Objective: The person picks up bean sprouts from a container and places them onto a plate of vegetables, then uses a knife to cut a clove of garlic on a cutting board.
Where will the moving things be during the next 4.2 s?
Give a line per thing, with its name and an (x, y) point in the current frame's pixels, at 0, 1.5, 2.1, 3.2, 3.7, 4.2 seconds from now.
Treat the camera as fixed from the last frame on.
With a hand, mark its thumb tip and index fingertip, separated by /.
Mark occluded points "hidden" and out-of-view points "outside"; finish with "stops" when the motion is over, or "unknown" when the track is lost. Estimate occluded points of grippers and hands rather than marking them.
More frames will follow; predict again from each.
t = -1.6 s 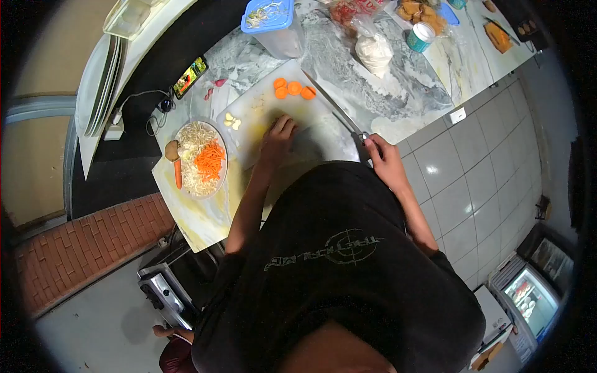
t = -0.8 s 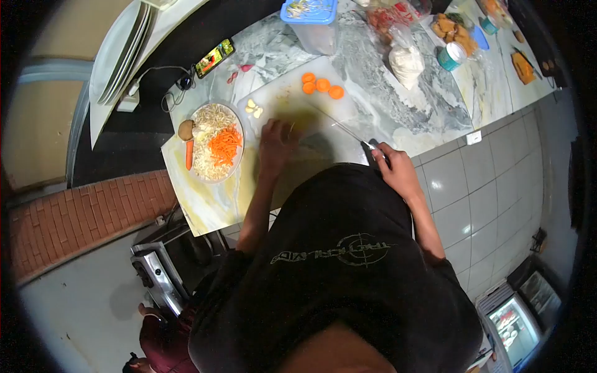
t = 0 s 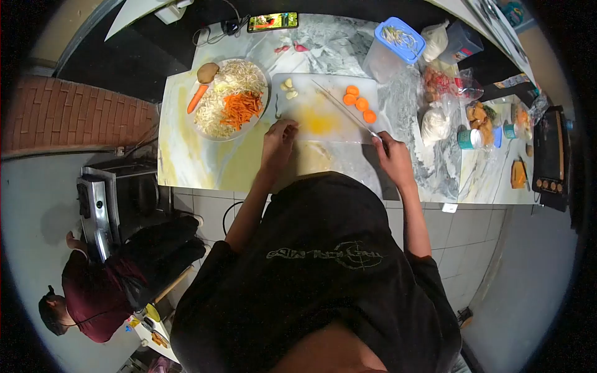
long kitchen knife: (353, 116) (372, 116) (369, 114) (369, 116) (370, 119) (361, 129)
left hand: (295, 128)/(295, 123) (223, 80)/(222, 75) (241, 81)/(239, 76) (227, 71)/(225, 68) (229, 66)/(229, 62) (311, 105)/(304, 88)
right hand: (375, 137)/(378, 137) (379, 157)/(371, 162) (380, 153)/(370, 158) (380, 155)/(371, 160) (381, 155)/(372, 160) (375, 162)/(368, 167)

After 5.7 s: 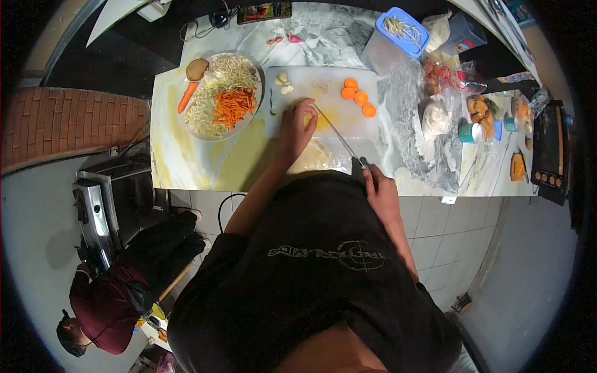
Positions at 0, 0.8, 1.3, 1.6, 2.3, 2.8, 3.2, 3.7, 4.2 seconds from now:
long kitchen knife: (344, 143) (347, 143) (348, 141) (343, 118) (350, 121) (387, 100) (421, 107) (388, 110) (341, 101)
bean sprout: (312, 104) (313, 105) (314, 107) (305, 110) (302, 119) (312, 74) (418, 24) hidden hidden
left hand: (315, 116)/(313, 100) (315, 116)/(313, 100) (315, 116)/(314, 102) (309, 114)/(308, 103) (300, 120)/(296, 114) (308, 75)/(308, 72) (417, 20)/(421, 17) (248, 58)/(245, 52) (232, 77)/(227, 71)
right hand: (367, 169)/(368, 172) (370, 167)/(372, 170) (367, 160)/(372, 160) (365, 142)/(369, 142) (379, 144)/(382, 144) (400, 139)/(399, 138) (422, 152)/(415, 152) (399, 151)/(395, 151) (368, 146)/(368, 143)

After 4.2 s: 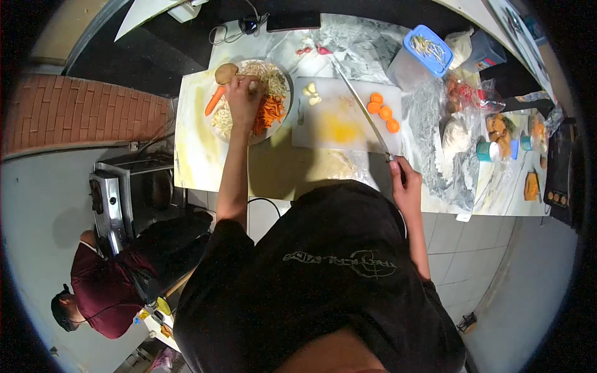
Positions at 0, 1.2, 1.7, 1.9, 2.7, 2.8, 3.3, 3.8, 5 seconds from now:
long kitchen knife: (368, 116) (372, 132) (371, 124) (373, 125) (376, 153) (376, 154) (366, 153) (363, 150) (404, 127)
bean sprout: hidden hidden hidden hidden (341, 127) (340, 128) (335, 126) (336, 123) (349, 80)
left hand: (262, 84)/(257, 78) (244, 74)/(244, 70) (252, 68)/(255, 64) (259, 75)/(260, 71) (341, 124)/(338, 122) (340, 124)/(337, 123) (338, 127)/(333, 124) (339, 125)/(332, 119) (347, 82)/(344, 78)
right hand: (391, 161)/(391, 158) (391, 174)/(389, 173) (394, 161)/(392, 163) (396, 158)/(394, 162) (395, 179)/(396, 184) (395, 179)/(395, 182) (386, 180)/(387, 184) (384, 175)/(386, 180) (412, 167)/(410, 166)

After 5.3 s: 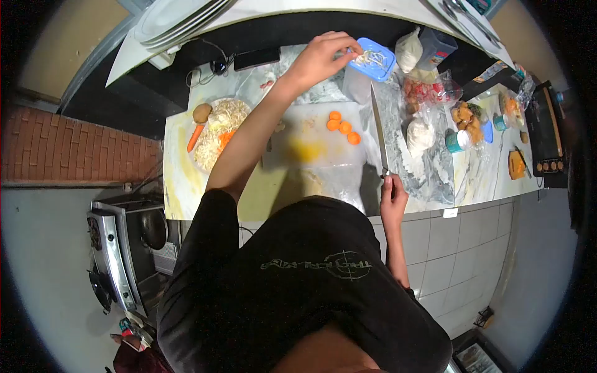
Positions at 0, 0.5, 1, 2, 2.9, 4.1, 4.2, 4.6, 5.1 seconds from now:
long kitchen knife: (381, 138) (374, 138) (343, 136) (352, 140) (331, 159) (328, 167) (328, 167) (327, 167) (328, 160)
bean sprout: hidden hidden (211, 119) (223, 100) (300, 144) (297, 136) stops
left hand: (357, 54)/(359, 49) (303, 62)/(300, 55) (209, 118)/(207, 114) (215, 99)/(219, 98) (298, 143)/(297, 140) (296, 142)/(295, 132) stops
right hand: (389, 174)/(384, 178) (383, 174)/(380, 178) (360, 168)/(359, 172) (365, 173)/(362, 179) (354, 184)/(356, 189) (350, 187)/(354, 192) (350, 186)/(355, 191) (349, 187)/(353, 192) (350, 179)/(356, 181)

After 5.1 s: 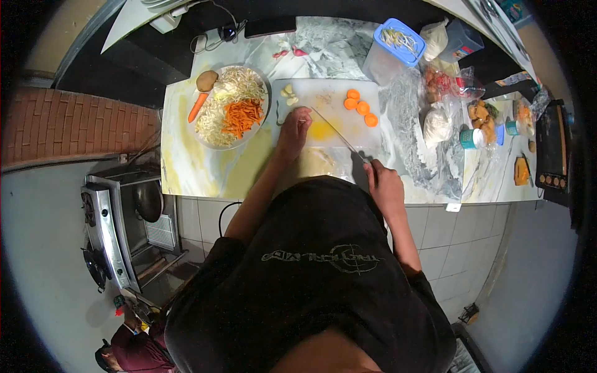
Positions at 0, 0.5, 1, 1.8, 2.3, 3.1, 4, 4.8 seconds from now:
long kitchen knife: (344, 141) (356, 132) (405, 121) (367, 122) (371, 120) (365, 133) (340, 147) (334, 138)
bean sprout: (310, 110) (308, 116) (387, 29) hidden hidden hidden hidden hidden
left hand: (309, 118)/(308, 109) (305, 114)/(307, 109) (386, 35)/(386, 25) (225, 73)/(222, 72) (234, 83)/(232, 83) (308, 113)/(300, 110) (306, 123)/(303, 119) (300, 125)/(297, 122)
right hand: (367, 164)/(372, 166) (377, 158)/(380, 164) (410, 158)/(397, 161) (383, 158)/(371, 165) (385, 156)/(374, 163) (380, 164)/(371, 170) (359, 169)/(362, 171) (357, 160)/(362, 163)

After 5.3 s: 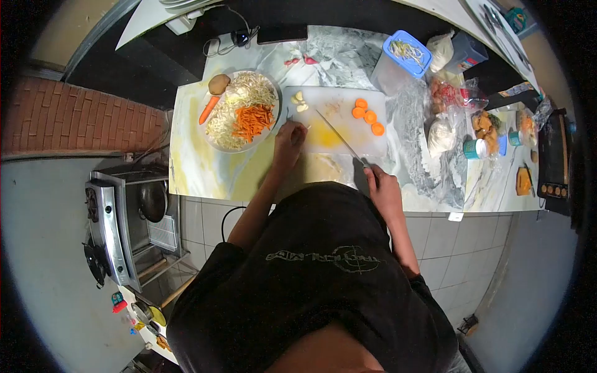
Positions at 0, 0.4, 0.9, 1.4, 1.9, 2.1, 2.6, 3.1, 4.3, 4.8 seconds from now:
long kitchen knife: (346, 145) (355, 139) (365, 139) (373, 145) (363, 141) (356, 137) (357, 138) (356, 145) (361, 142) (361, 138)
bean sprout: (307, 129) (307, 127) (305, 123) (387, 39) hidden hidden hidden hidden hidden hidden
left hand: (306, 129)/(302, 128) (305, 128)/(302, 126) (299, 124)/(299, 121) (382, 36)/(381, 30) (351, 50)/(350, 39) (327, 90)/(323, 71) (259, 102)/(250, 93) (246, 101)/(245, 94) (244, 89)/(243, 85) (239, 86)/(243, 81)
right hand: (368, 167)/(370, 170) (375, 160)/(372, 168) (382, 161)/(373, 176) (386, 166)/(378, 179) (379, 171)/(376, 177) (375, 166)/(378, 166) (377, 169)/(381, 169) (373, 170)/(374, 172) (380, 172)/(380, 176) (380, 167)/(381, 171)

